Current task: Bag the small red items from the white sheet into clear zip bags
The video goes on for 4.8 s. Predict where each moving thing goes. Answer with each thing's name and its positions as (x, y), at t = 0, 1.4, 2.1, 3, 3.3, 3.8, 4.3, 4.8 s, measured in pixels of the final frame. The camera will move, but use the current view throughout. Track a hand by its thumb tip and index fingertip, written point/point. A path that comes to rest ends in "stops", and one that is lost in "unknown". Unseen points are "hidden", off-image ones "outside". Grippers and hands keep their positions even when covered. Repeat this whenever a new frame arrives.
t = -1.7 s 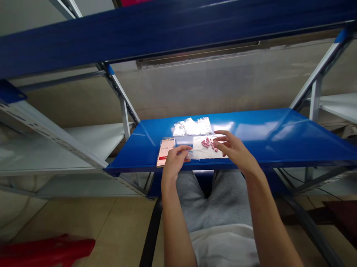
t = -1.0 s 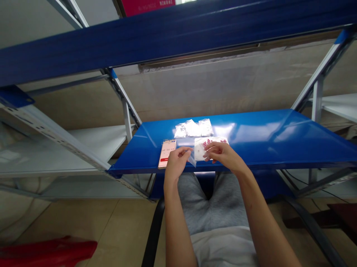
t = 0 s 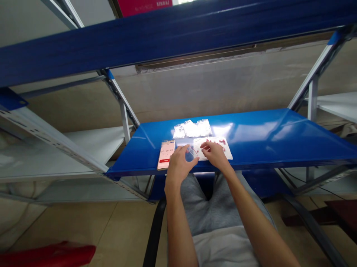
clear zip bag: (192, 152) (199, 155) (196, 150) (204, 156) stops
left hand: (196, 157)/(191, 145) (205, 159)/(201, 147) (201, 152)/(194, 141) (212, 161)/(206, 147) stops
right hand: (203, 150)/(200, 149) (210, 147)/(208, 149) (218, 152)/(217, 153) (212, 151)/(211, 152) (219, 152)/(217, 152) (214, 149)/(213, 150) (219, 148)/(215, 148) (219, 150)/(217, 150)

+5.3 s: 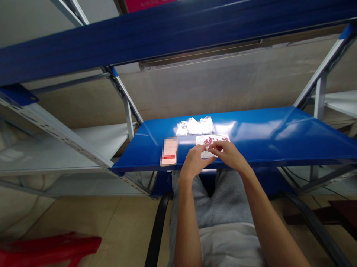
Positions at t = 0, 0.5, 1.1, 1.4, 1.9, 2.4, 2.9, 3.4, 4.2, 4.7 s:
clear zip bag: (206, 154) (205, 153) (206, 153) (207, 153) (206, 153) (205, 153) (203, 153) (204, 151) (211, 153) (214, 155)
left hand: (215, 157)/(211, 144) (213, 157)/(208, 143) (213, 158)/(208, 144) (213, 159)/(209, 144) (211, 158)/(207, 144) (212, 157)/(208, 143) (211, 154)/(204, 140) (198, 143)/(198, 145) (206, 142)/(206, 145) (212, 143)/(213, 148)
right hand: (210, 149)/(210, 152) (218, 146)/(218, 146) (214, 147)/(215, 148) (215, 144)/(214, 147) (217, 146)/(216, 146) (209, 148)/(208, 150) (210, 150)/(211, 154) (212, 145)/(211, 145) (210, 144)/(213, 149) (215, 146)/(215, 150)

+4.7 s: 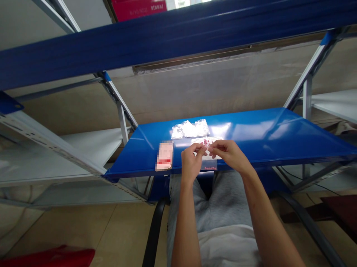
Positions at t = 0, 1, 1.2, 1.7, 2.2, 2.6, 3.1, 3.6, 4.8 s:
clear zip bag: (209, 159) (223, 157) (230, 152) (240, 142) (244, 145) stops
clear zip bag: (201, 127) (201, 127) (201, 127) (201, 127) (201, 127) (201, 127) (203, 127) (203, 126) (199, 149)
left hand: (207, 146)/(207, 151) (220, 147)/(221, 149) (226, 150)/(223, 142) (234, 145)/(232, 139) (237, 147)/(235, 135) (243, 149)/(241, 149) (200, 134)/(203, 131) (199, 132)/(202, 127) (208, 155)/(198, 139)
right hand: (209, 149)/(210, 154) (222, 148)/(222, 152) (230, 141)/(232, 145) (243, 146)/(245, 141) (250, 147)/(248, 142) (249, 144)/(247, 140) (208, 129)/(211, 126) (210, 128)/(209, 127) (202, 148)/(206, 148)

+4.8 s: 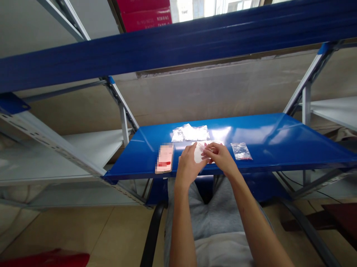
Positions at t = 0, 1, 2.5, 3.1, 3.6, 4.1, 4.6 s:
clear zip bag: (199, 152) (202, 157) (205, 158) stops
left hand: (208, 158)/(199, 142) (207, 163)/(204, 150) (212, 165)/(209, 152) (212, 165)/(208, 151) (212, 165)/(208, 152) (216, 163)/(212, 148) (216, 162)/(211, 147)
right hand: (203, 151)/(206, 152) (225, 155)/(224, 155) (223, 153)/(218, 152) (222, 153)/(218, 153) (221, 153)/(218, 153) (213, 149)/(213, 151) (215, 148)/(216, 154)

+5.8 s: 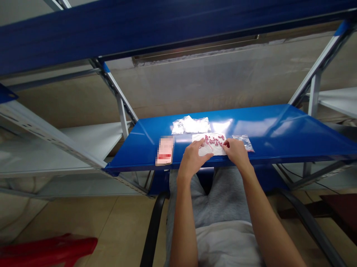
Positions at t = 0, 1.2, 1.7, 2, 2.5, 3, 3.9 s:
right hand: (224, 145)/(224, 147) (225, 143)/(222, 142) (226, 143)/(225, 144) (227, 143)/(225, 144) (213, 148)/(210, 150) (222, 145)/(221, 145) (224, 144)/(222, 144)

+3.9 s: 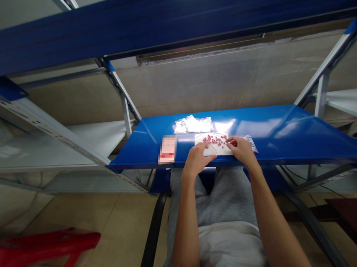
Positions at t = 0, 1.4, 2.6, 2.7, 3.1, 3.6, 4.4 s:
clear zip bag: (210, 151) (211, 153) (210, 149) (209, 149) (208, 150) (211, 151) (217, 152)
left hand: (215, 155)/(211, 142) (206, 145)/(205, 146) (202, 141)/(203, 144) (203, 140)/(203, 144) (206, 141)/(204, 144) (209, 143)/(208, 144) (214, 142)/(217, 145)
right hand: (227, 144)/(225, 144) (219, 145)/(218, 142) (213, 141)/(214, 147) (213, 141)/(215, 147) (212, 141)/(213, 146) (211, 143)/(212, 146) (216, 143)/(216, 148)

